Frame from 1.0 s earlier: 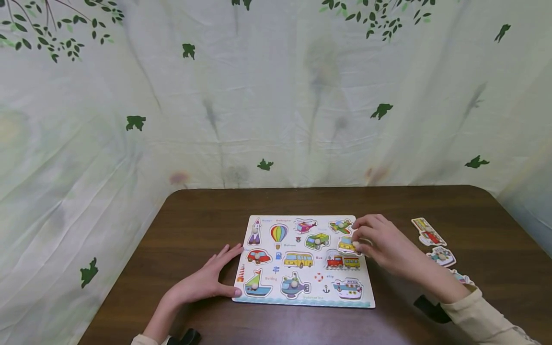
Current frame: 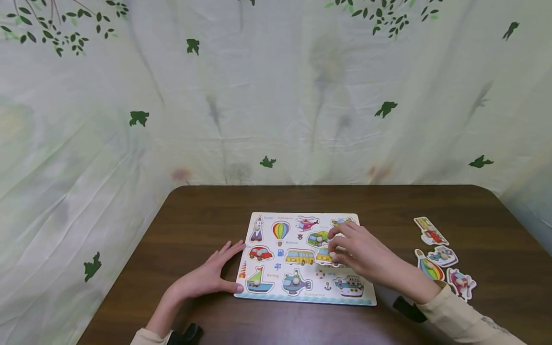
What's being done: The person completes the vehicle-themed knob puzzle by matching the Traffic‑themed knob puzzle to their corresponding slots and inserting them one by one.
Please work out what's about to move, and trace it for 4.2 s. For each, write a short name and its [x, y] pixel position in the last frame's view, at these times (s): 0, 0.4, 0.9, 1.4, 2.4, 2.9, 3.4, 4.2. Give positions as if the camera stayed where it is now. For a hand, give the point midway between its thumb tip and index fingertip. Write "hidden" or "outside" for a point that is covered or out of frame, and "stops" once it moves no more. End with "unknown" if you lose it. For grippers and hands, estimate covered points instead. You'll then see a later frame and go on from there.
yellow bus puzzle piece: [327, 257] [318, 259] [307, 257] [299, 256] stops
right hand: [324, 259] [315, 262] [302, 259] [293, 255] [291, 256] [299, 254] [313, 248] [354, 249]

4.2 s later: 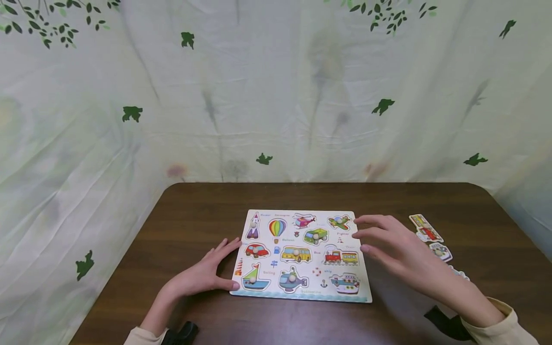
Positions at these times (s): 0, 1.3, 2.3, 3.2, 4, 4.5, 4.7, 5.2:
rainbow hot-air balloon puzzle piece: [425, 264] [425, 264] [425, 264] [425, 266] [423, 266] [422, 261] [421, 259] [418, 255]
right hand: [350, 246] [422, 253] [425, 266] [417, 268] [412, 265] [410, 264] [411, 264] [409, 259]

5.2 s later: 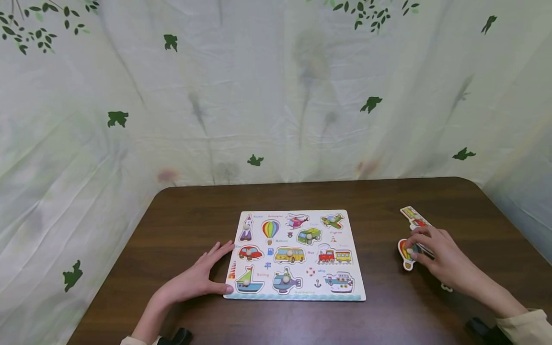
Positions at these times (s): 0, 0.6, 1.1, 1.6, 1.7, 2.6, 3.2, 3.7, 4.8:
rainbow hot-air balloon puzzle piece: [409, 251] [392, 242] [380, 234] [358, 233] [355, 233] [323, 227] [309, 221] [298, 218] [282, 219]
right hand: [401, 254] [383, 245] [372, 237] [350, 236] [347, 237] [314, 230] [301, 224] [290, 221] [274, 221]

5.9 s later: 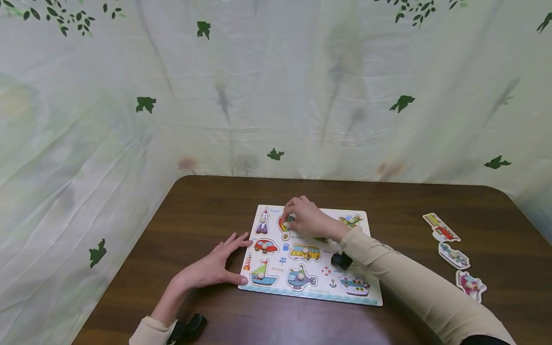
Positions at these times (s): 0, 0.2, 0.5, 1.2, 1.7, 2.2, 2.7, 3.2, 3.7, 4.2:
right hand: [277, 226] [277, 227] [277, 226] [293, 214] [319, 212] [352, 210] [384, 214] [411, 214] [423, 219] [431, 223]

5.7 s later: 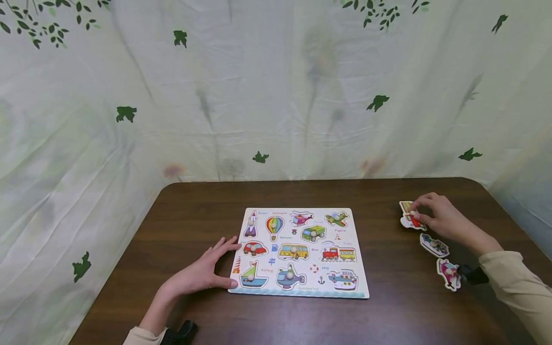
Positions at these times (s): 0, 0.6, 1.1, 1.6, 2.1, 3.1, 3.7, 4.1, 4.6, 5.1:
red train puzzle piece: [412, 216] [401, 221] [396, 226] [386, 231] [377, 236] [354, 247] [343, 250] [339, 251] stops
right hand: [404, 215] [395, 222] [390, 227] [380, 232] [371, 237] [349, 247] [340, 250] [335, 253] [332, 255] [330, 257]

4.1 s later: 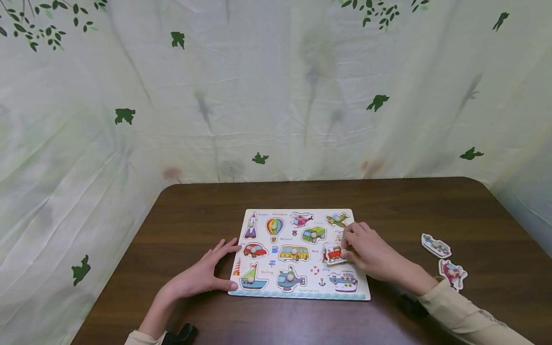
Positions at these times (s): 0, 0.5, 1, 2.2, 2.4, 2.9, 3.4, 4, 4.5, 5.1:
right hand: [336, 255] [333, 256] [331, 258] [373, 235] [384, 236] [412, 247] [436, 266] [445, 278] [437, 273] [437, 271]

